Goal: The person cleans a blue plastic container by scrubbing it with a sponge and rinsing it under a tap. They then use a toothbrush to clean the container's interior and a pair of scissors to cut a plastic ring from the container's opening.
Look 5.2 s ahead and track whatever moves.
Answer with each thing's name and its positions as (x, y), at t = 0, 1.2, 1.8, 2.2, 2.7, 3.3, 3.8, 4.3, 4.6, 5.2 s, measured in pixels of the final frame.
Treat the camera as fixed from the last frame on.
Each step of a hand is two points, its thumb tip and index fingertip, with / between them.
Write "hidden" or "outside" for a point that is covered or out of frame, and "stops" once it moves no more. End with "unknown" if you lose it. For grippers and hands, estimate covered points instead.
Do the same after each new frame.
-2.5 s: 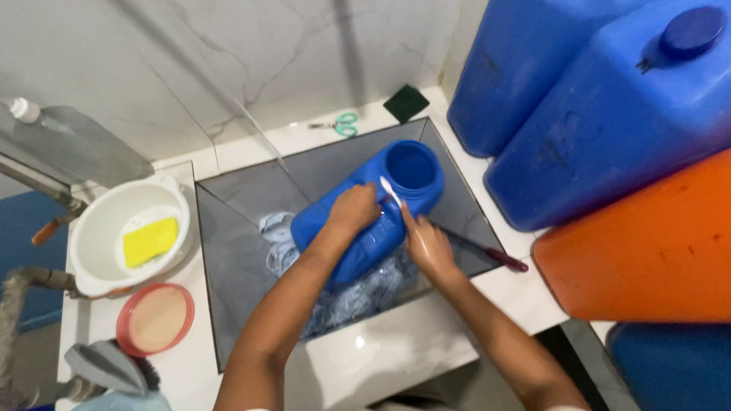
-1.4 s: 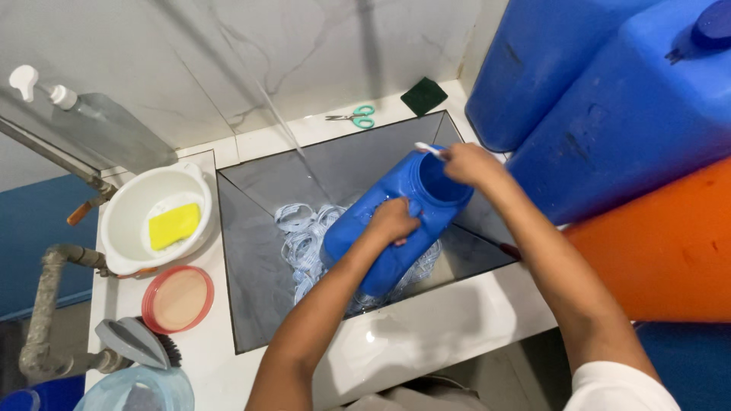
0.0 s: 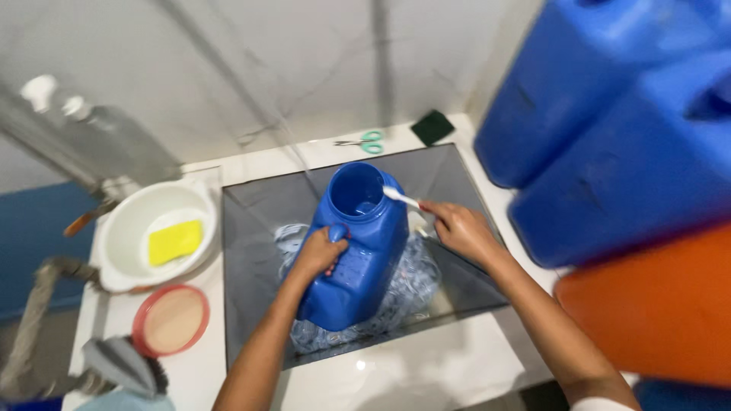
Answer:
blue wide-mouth jerrycan with black marking: (354, 251) (340, 246) (334, 269) (239, 177) (236, 219) (271, 245) (361, 201) (382, 169) (356, 246) (338, 254)
red and white toothbrush: (413, 203) hidden (335, 160) stops
left hand: (343, 241)/(344, 237) (322, 219)/(302, 200) (283, 265)/(291, 258) (228, 302)/(260, 282) (174, 364)/(209, 338) (131, 379)/(181, 358) (334, 162)/(297, 109) (272, 120)/(246, 85) (301, 214)/(275, 199) (309, 237)/(293, 232)
right hand: (440, 216)/(426, 200) (301, 172)/(295, 178) (308, 243)/(300, 212) (191, 71)/(187, 24) (212, 71)/(226, 55) (316, 133)/(315, 102) (387, 213)/(379, 209) (432, 183)/(431, 172) (392, 190)/(397, 162) (305, 167)/(306, 173)

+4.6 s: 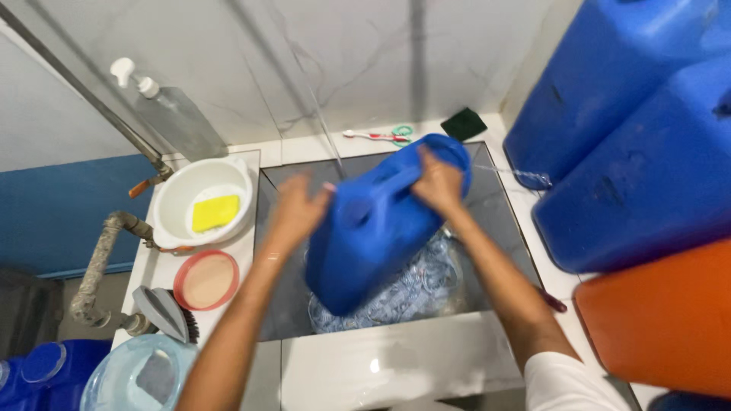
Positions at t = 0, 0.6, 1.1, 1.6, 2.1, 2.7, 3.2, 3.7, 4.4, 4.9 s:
blue wide-mouth jerrycan with black marking: (377, 226) (360, 233) (350, 227) (357, 227) (356, 246) (352, 241) (355, 231) (326, 205) (393, 184) (436, 164)
left hand: (330, 186)/(306, 172) (334, 215)/(319, 209) (324, 209)/(309, 209) (332, 207)/(315, 209) (333, 237)/(315, 232) (324, 243)/(332, 228) (333, 213)/(323, 207) (277, 253)/(297, 255) (195, 196)/(188, 192) (184, 226)/(199, 227)
right hand: (416, 175)/(424, 148) (336, 148)/(336, 154) (351, 198)/(350, 206) (394, 321)/(405, 326) (390, 157)/(388, 166) (335, 167)/(332, 177) (341, 199)/(344, 192) (288, 163)/(283, 127) (426, 199)/(420, 176) (389, 209)/(388, 193)

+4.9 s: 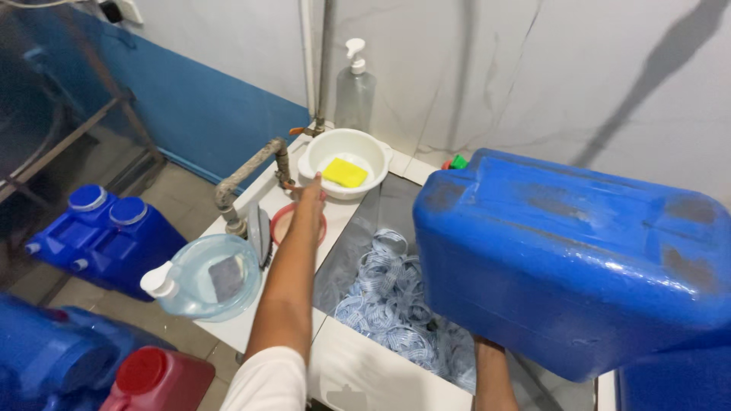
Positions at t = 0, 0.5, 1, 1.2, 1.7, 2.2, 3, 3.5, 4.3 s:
blue wide-mouth jerrycan with black marking: (565, 263) (562, 263) (576, 265) (583, 268) (585, 257) (596, 238) (475, 295) (508, 309) (507, 327)
round red-rimmed lid: (286, 225) (286, 225) (286, 225) (286, 225) (286, 225) (286, 225) (348, 230) (456, 225) (467, 225)
orange valve lever: (299, 193) (279, 163) (277, 162) (280, 161) (290, 190) (305, 191) stops
left hand: (306, 178)/(314, 185) (277, 156)/(283, 158) (287, 164)/(273, 155) (288, 162)/(273, 150) (314, 186)/(301, 179) (365, 205)/(374, 207) (364, 239)/(366, 237) (462, 200)/(462, 202) (461, 249)/(463, 250)
right hand: (495, 274)/(497, 259) (494, 276)/(496, 260) (494, 279)/(497, 262) (495, 280)/(497, 263) (491, 276)/(493, 259) (497, 272)/(497, 253) (589, 291)/(604, 278) (529, 290)/(540, 275) (525, 312)/(538, 300)

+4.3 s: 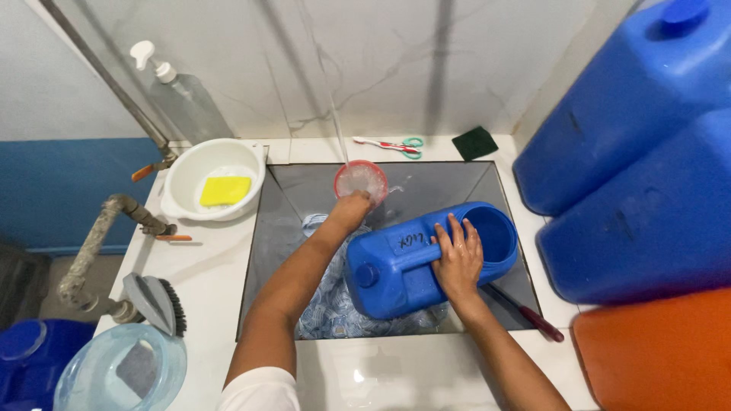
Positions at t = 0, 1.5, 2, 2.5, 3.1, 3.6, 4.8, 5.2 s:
blue wide-mouth jerrycan with black marking: (425, 263) (400, 295) (399, 284) (390, 279) (277, 279) outside outside hidden
round red-rimmed lid: (361, 183) (463, 292) (458, 287) (450, 274) (141, 200) hidden hidden hidden
left hand: (368, 207)/(371, 206) (401, 300)/(398, 285) (406, 296)/(405, 285) (393, 279)/(389, 269) (199, 282)/(192, 254) outside outside outside
right hand: (434, 241)/(439, 225) (496, 271)/(504, 257) (456, 275)/(488, 262) (491, 294)/(476, 295) (458, 265)/(433, 238) unknown

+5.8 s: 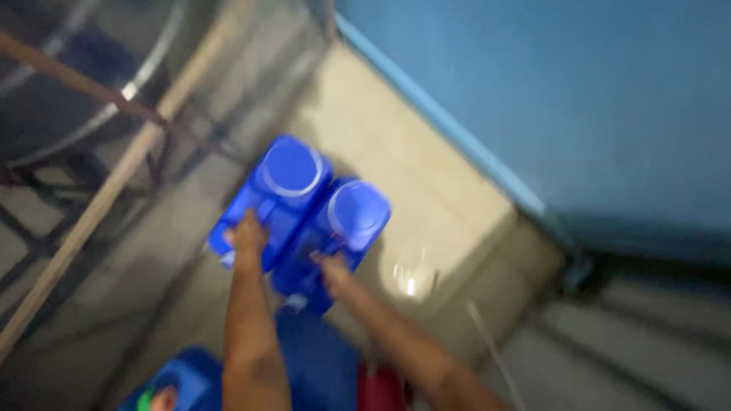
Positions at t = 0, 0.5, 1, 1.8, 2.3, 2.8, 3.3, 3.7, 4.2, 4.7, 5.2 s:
royal blue jerrycan with sealed lid: (271, 203) (326, 239) (240, 317) hidden hidden hidden outside outside outside outside outside
royal blue jerrycan with sealed lid: (333, 242) (424, 273) (389, 338) outside stops
left hand: (273, 234)/(253, 209) (312, 262)/(288, 254) (216, 358)/(189, 337) outside unknown
right hand: (315, 259)/(315, 256) (417, 276)/(426, 263) (381, 343)/(394, 323) outside outside/(701, 287) outside outside outside outside outside outside

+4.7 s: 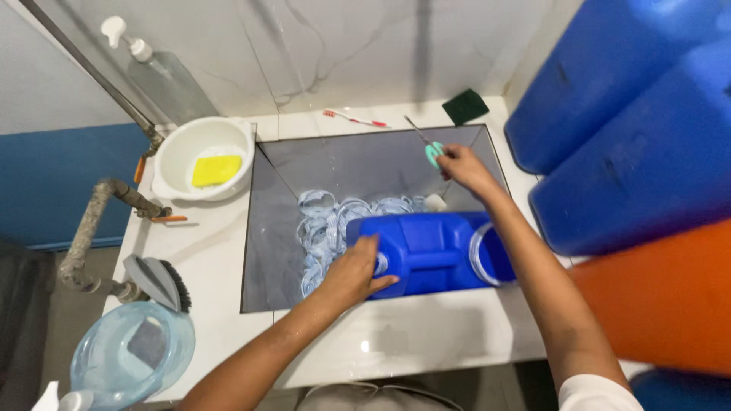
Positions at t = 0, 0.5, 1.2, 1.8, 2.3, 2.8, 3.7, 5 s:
green-handled scissors: (428, 146) (400, 214) (297, 248) (279, 242) (304, 243) (324, 199) (515, 223) (338, 167)
royal blue jerrycan with sealed lid: (432, 253) (426, 256) (426, 256) (426, 256) (426, 256) (426, 256) (426, 256) (332, 267)
small blue cap: (378, 264) (333, 244) (285, 236) (276, 234) (290, 242) (328, 269) hidden (193, 256)
left hand: (392, 277)/(373, 240) (354, 238)/(347, 231) (301, 227)/(301, 221) (308, 239)/(306, 224) (313, 245)/(320, 223) (333, 262)/(342, 215) (214, 227)/(205, 224) (353, 258)/(336, 228)
right hand: (437, 157)/(436, 158) (395, 220)/(407, 214) (324, 232)/(315, 254) (305, 244)/(303, 228) (323, 243)/(322, 229) (337, 199)/(341, 183) (504, 214)/(513, 215) (336, 161)/(327, 165)

